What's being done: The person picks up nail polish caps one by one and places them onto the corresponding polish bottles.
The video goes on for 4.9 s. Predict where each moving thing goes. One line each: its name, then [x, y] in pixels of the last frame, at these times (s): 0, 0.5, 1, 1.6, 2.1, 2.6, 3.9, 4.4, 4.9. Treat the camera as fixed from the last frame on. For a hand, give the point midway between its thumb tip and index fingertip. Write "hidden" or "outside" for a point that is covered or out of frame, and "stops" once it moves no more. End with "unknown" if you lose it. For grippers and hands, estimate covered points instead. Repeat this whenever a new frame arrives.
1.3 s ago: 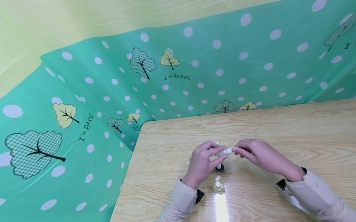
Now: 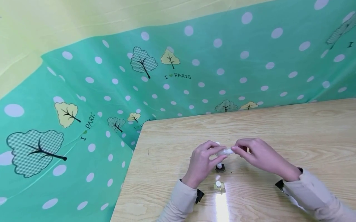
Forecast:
clear nail polish bottle: [220, 152] [220, 151] [220, 151] [221, 152] [222, 153] [220, 151] [221, 147] [219, 142] [213, 134]
white nail polish cap: [230, 151] [228, 150] [231, 149] [232, 149] [229, 151] [230, 147] [231, 144] [229, 141] [219, 130]
left hand: [225, 154] [224, 152] [224, 152] [225, 153] [226, 153] [223, 152] [224, 148] [220, 143] [213, 134]
right hand: [234, 153] [230, 151] [232, 152] [232, 153] [233, 153] [228, 151] [229, 147] [227, 144] [231, 136]

